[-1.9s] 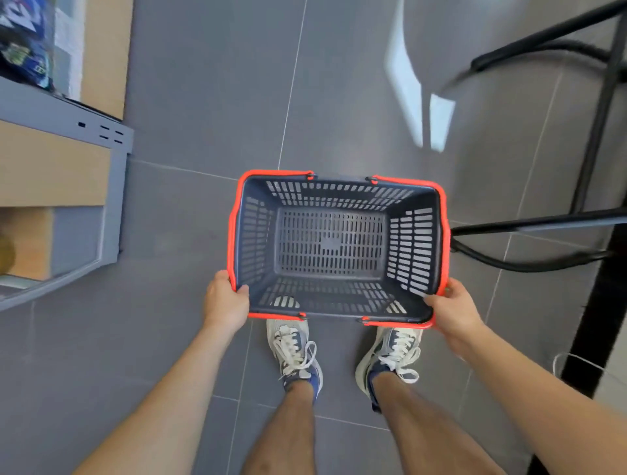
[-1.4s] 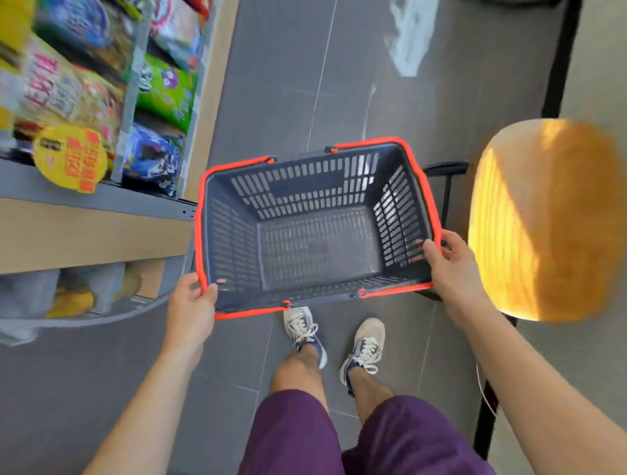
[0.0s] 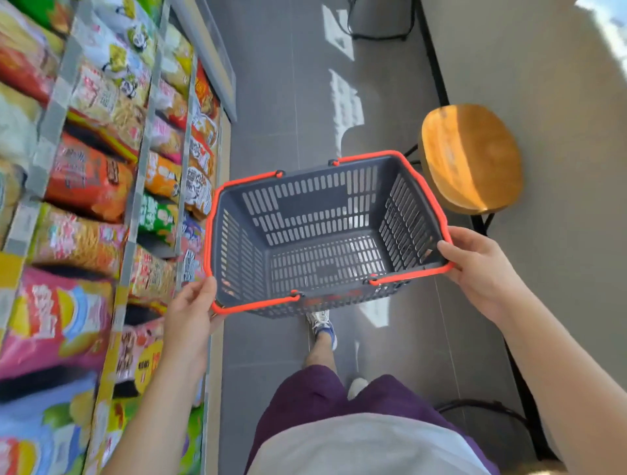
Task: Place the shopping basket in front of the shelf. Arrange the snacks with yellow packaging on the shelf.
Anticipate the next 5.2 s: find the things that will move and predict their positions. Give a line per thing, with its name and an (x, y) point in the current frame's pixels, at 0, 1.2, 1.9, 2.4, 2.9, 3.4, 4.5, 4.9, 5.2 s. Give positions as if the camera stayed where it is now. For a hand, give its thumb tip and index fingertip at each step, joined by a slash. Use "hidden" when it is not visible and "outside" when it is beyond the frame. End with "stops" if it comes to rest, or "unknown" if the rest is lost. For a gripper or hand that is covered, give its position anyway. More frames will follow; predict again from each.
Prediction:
dark shopping basket with red handles: (325, 237) outside (241, 20) (249, 94) (248, 116) (227, 47) hidden hidden hidden
left hand: (211, 277)/(219, 281) (221, 41)/(219, 40) (254, 70)/(251, 73) (264, 135)/(261, 131) (264, 151)/(260, 157) (237, 71)/(233, 59) outside outside outside
right hand: (439, 245)/(430, 233) outside outside (264, 65)/(259, 72) (265, 90)/(257, 93) (244, 10)/(237, 6) outside outside outside

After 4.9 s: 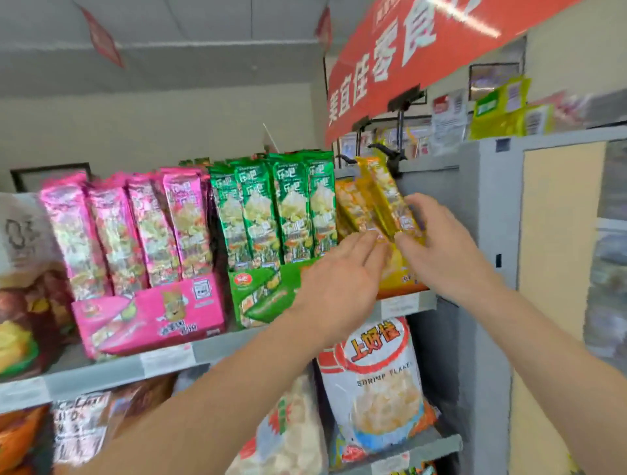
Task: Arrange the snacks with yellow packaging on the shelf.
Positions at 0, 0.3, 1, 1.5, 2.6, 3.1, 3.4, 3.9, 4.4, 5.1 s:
long yellow snack pack: (394, 208) (382, 198) (425, 119) (444, 270) (512, 404) (499, 400) (489, 377) (474, 345) (475, 336) (447, 315)
left hand: (368, 273)/(378, 236) (367, 280)/(380, 251) (387, 254)/(394, 237) (445, 255)/(430, 250) (416, 270)/(434, 286) (385, 256)/(398, 252) (442, 279)/(436, 277) (428, 302)/(425, 299) (434, 295)/(422, 291) (424, 282)/(418, 279)
right hand: (397, 237)/(401, 202) (385, 225)/(400, 206) (402, 191)/(412, 157) (432, 259)/(421, 241) (474, 436)/(461, 406) (506, 404)/(448, 433) unknown

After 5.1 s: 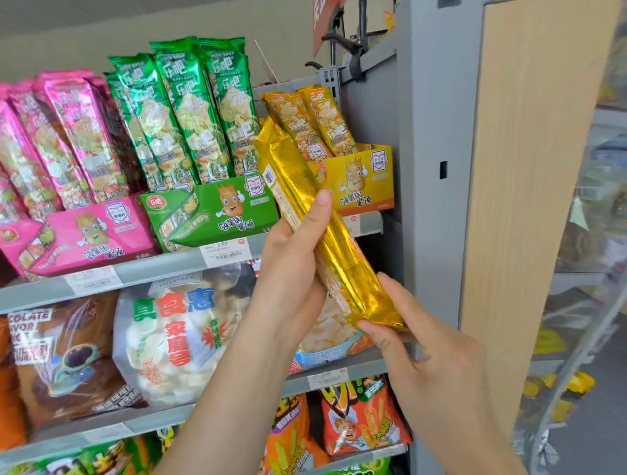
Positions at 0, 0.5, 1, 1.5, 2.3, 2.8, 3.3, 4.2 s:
long yellow snack pack: (325, 230) (313, 222) (315, 134) (284, 7) (334, 33) (339, 69) (328, 84) (341, 84)
left hand: (331, 197)/(342, 198) (315, 189)/(331, 182) (298, 118)/(334, 121) (298, 50)/(332, 61) (335, 130)/(328, 133) (331, 119)/(341, 114) (307, 137)/(310, 136) (321, 122)/(322, 81)
right hand: (356, 320)/(364, 271) (366, 308)/(354, 275) (313, 279)/(335, 225) (314, 123)/(330, 90) (346, 114)/(372, 71) (347, 135)/(384, 89) (343, 141)/(351, 124) (336, 147)/(373, 92)

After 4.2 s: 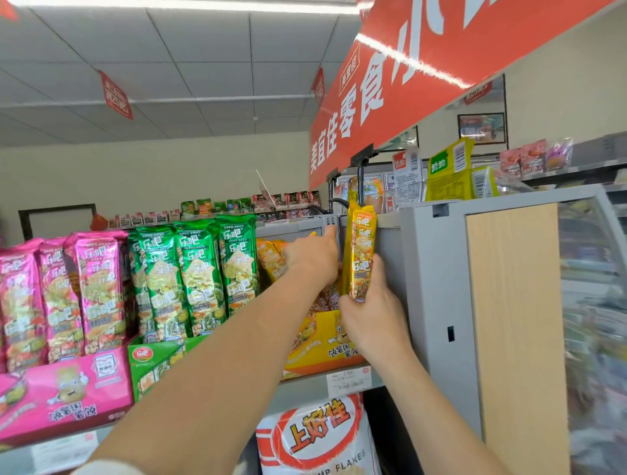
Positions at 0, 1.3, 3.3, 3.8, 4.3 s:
long yellow snack pack: (360, 260) (341, 273) (345, 282) stops
long yellow snack pack: hidden (298, 338) outside outside (371, 458)
left hand: (326, 262)/(326, 229) (328, 283)/(303, 260) (322, 354)/(384, 369) (364, 397)/(400, 397) (360, 452)/(373, 430)
right hand: (345, 293)/(375, 249) (346, 283)/(348, 303) outside unknown

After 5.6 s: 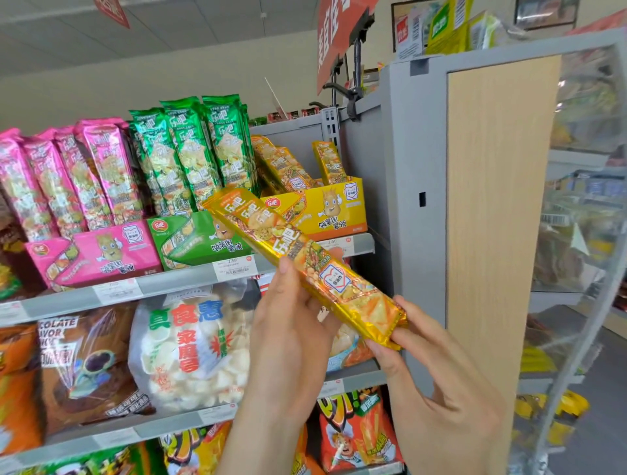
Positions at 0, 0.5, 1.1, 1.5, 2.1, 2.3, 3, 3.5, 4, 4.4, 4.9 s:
long yellow snack pack: (309, 264) (332, 248) (318, 241) (311, 139) (320, 81) (323, 93) (323, 141) (323, 154) (334, 157) (329, 150) (329, 150)
long yellow snack pack: (291, 171) (291, 171) (291, 171) (291, 171) (291, 171) (291, 171) (291, 171) (299, 144) (294, 41) outside (270, 236)
left hand: (299, 255)/(320, 247) (360, 287)/(356, 253) (304, 177)/(321, 183) (292, 65)/(336, 92) (319, 87)/(305, 55) (319, 83)/(328, 84) (317, 152)/(318, 147) (299, 163)/(289, 167) (320, 119)/(319, 90) (301, 129)/(277, 61) (299, 243)/(312, 243)
right hand: (372, 339)/(377, 328) (334, 352)/(362, 273) (335, 310)/(348, 267) (300, 216)/(315, 187) (324, 120)/(336, 107) (313, 123)/(319, 94) (323, 159)/(335, 155) (331, 170)/(335, 167) (331, 183)/(338, 177) (322, 158)/(310, 123) (344, 287)/(298, 294)

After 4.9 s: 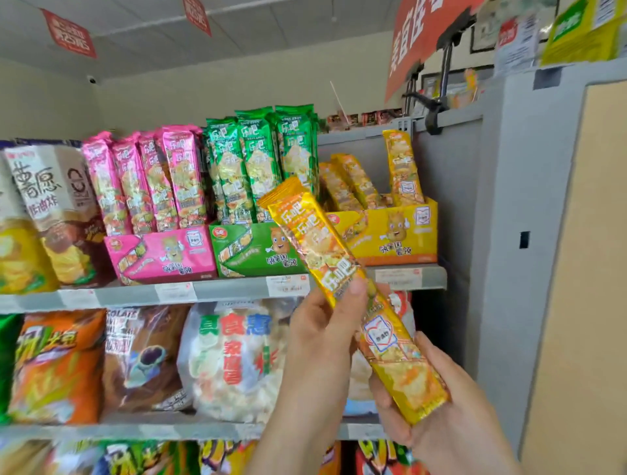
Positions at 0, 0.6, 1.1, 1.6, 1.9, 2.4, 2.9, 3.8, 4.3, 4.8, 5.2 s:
long yellow snack pack: (353, 299) (302, 368) (237, 305) (195, 302) (205, 271) (176, 265) (195, 236) (409, 31) (400, 89) (412, 122) (415, 127)
left hand: (370, 286)/(381, 283) (288, 237)/(314, 239) (327, 302)/(328, 284) (285, 287)/(299, 279) (294, 297)/(301, 267) (273, 259)/(288, 242) (304, 197)/(328, 194) (368, 203)/(391, 197) (389, 206)/(362, 228) (361, 177)/(364, 171) (360, 183)/(358, 174)
right hand: (420, 350)/(358, 337) (364, 419)/(328, 382) (313, 336)/(300, 342) (271, 338)/(272, 337) (265, 341)/(306, 332) (269, 334)/(291, 316) (308, 328)/(343, 262) (410, 142)/(435, 126) (372, 154)/(397, 141) (384, 170)/(410, 157) (389, 176)/(407, 167)

